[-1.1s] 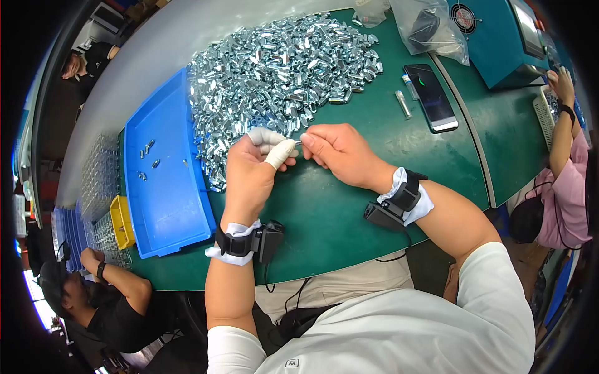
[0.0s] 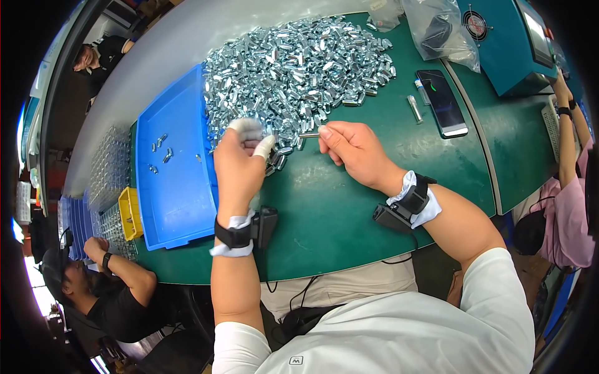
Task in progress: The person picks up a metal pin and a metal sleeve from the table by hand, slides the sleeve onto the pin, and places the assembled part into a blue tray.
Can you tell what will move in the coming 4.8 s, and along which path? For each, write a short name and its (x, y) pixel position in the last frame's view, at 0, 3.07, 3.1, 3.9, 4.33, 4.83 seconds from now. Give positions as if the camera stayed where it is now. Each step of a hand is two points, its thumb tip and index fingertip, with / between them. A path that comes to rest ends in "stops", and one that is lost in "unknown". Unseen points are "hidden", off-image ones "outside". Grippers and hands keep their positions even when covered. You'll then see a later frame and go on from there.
left hand: (270, 137)/(261, 125) (300, 146)/(304, 143) (300, 145)/(304, 143) (243, 137)/(241, 123) (243, 136)/(245, 126) (292, 110)/(284, 104)
right hand: (323, 130)/(326, 154) (315, 142)/(323, 160) (315, 142)/(323, 160) (322, 135)/(329, 156) (323, 134)/(328, 155) (353, 103)/(353, 117)

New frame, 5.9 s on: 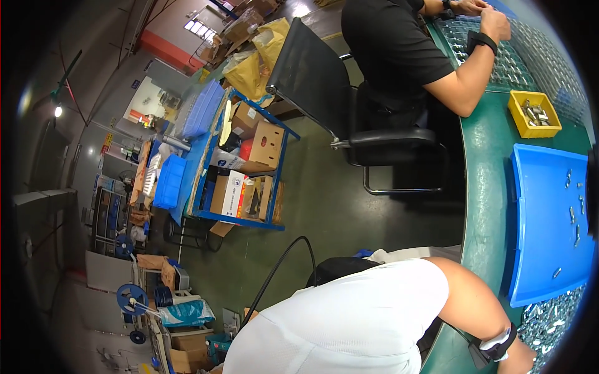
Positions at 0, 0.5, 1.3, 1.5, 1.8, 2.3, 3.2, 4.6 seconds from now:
left hand: outside outside outside outside (503, 373)/(508, 370) (512, 372)/(516, 368) (532, 335)/(537, 334) outside

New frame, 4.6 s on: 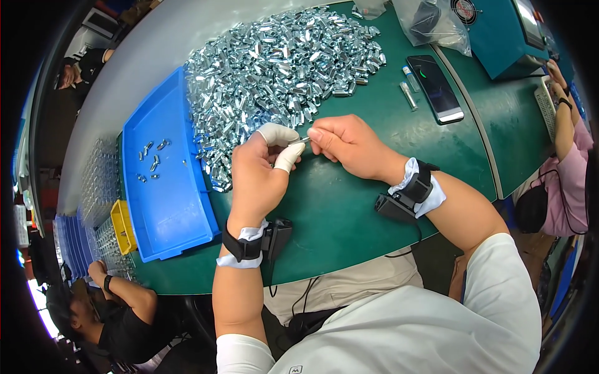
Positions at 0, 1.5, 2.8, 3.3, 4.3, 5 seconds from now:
thin metal pin: (303, 139) (301, 132) (305, 129) (301, 131) (323, 128) (309, 127)
left hand: (299, 147)/(297, 143) (282, 136)/(279, 127) (194, 126)/(185, 124) (248, 154)/(243, 146) (299, 140)/(301, 131) (249, 129)/(243, 121)
right hand: (312, 135)/(322, 154) (313, 125)/(320, 148) (320, 118)/(324, 143) (315, 123)/(322, 145) (330, 119)/(339, 139) (318, 123)/(325, 147)

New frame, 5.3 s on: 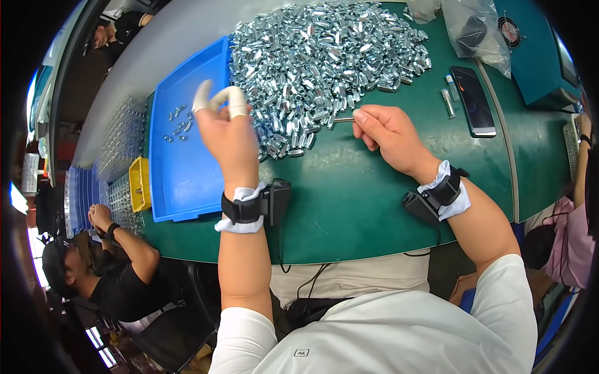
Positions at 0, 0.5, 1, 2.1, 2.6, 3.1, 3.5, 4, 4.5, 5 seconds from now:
shiny metal sleeve: hidden hidden hidden hidden hidden hidden (312, 114) (324, 115) (326, 119) (328, 119)
left hand: (236, 90)/(221, 84) (281, 116)/(280, 103) (332, 112)/(332, 109) (316, 113)/(315, 106) (263, 104)/(248, 92) (276, 108)/(262, 98) (305, 107)/(303, 101) (324, 119)/(322, 109) (329, 124)/(327, 116) (329, 118)/(329, 118)

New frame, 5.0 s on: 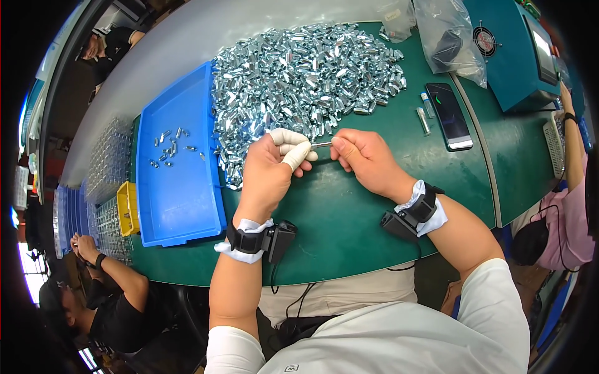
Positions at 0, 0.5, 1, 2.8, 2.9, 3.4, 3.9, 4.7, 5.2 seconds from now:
shiny metal sleeve: hidden hidden hidden (307, 144) (314, 153) (250, 151) (190, 151) stops
left hand: (308, 145)/(308, 144) (312, 146)/(314, 151) (241, 125)/(232, 117) (315, 148)/(315, 140) (320, 151)/(319, 143) (217, 123)/(211, 114) (298, 146)/(298, 140) (301, 151)/(307, 141) (304, 151)/(310, 144)

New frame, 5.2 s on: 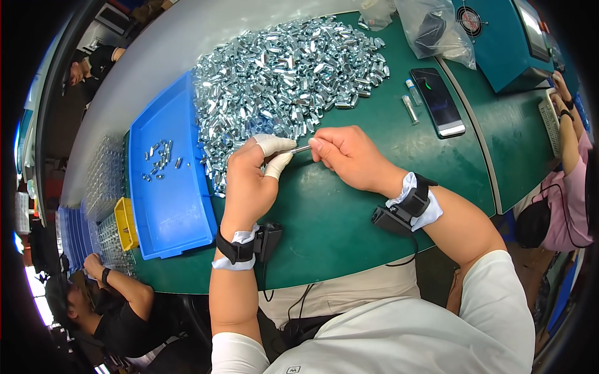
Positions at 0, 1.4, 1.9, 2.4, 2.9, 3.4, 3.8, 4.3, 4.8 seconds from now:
thin metal pin: (303, 149) (305, 140) (306, 139) (308, 149) (321, 142) (311, 140) (306, 140) (303, 143) (304, 145)
shiny metal sleeve: hidden hidden (275, 136) (288, 153) hidden hidden hidden hidden hidden
shiny metal sleeve: hidden hidden hidden hidden hidden hidden hidden (272, 141) (285, 147)
left hand: (286, 153)/(292, 145) (278, 141)/(270, 136) (268, 134)/(269, 125) (295, 156)/(296, 143) (314, 153)/(313, 148) (200, 139)/(201, 131) (296, 168)/(294, 150) (273, 146)/(271, 133) (285, 151)/(284, 139)

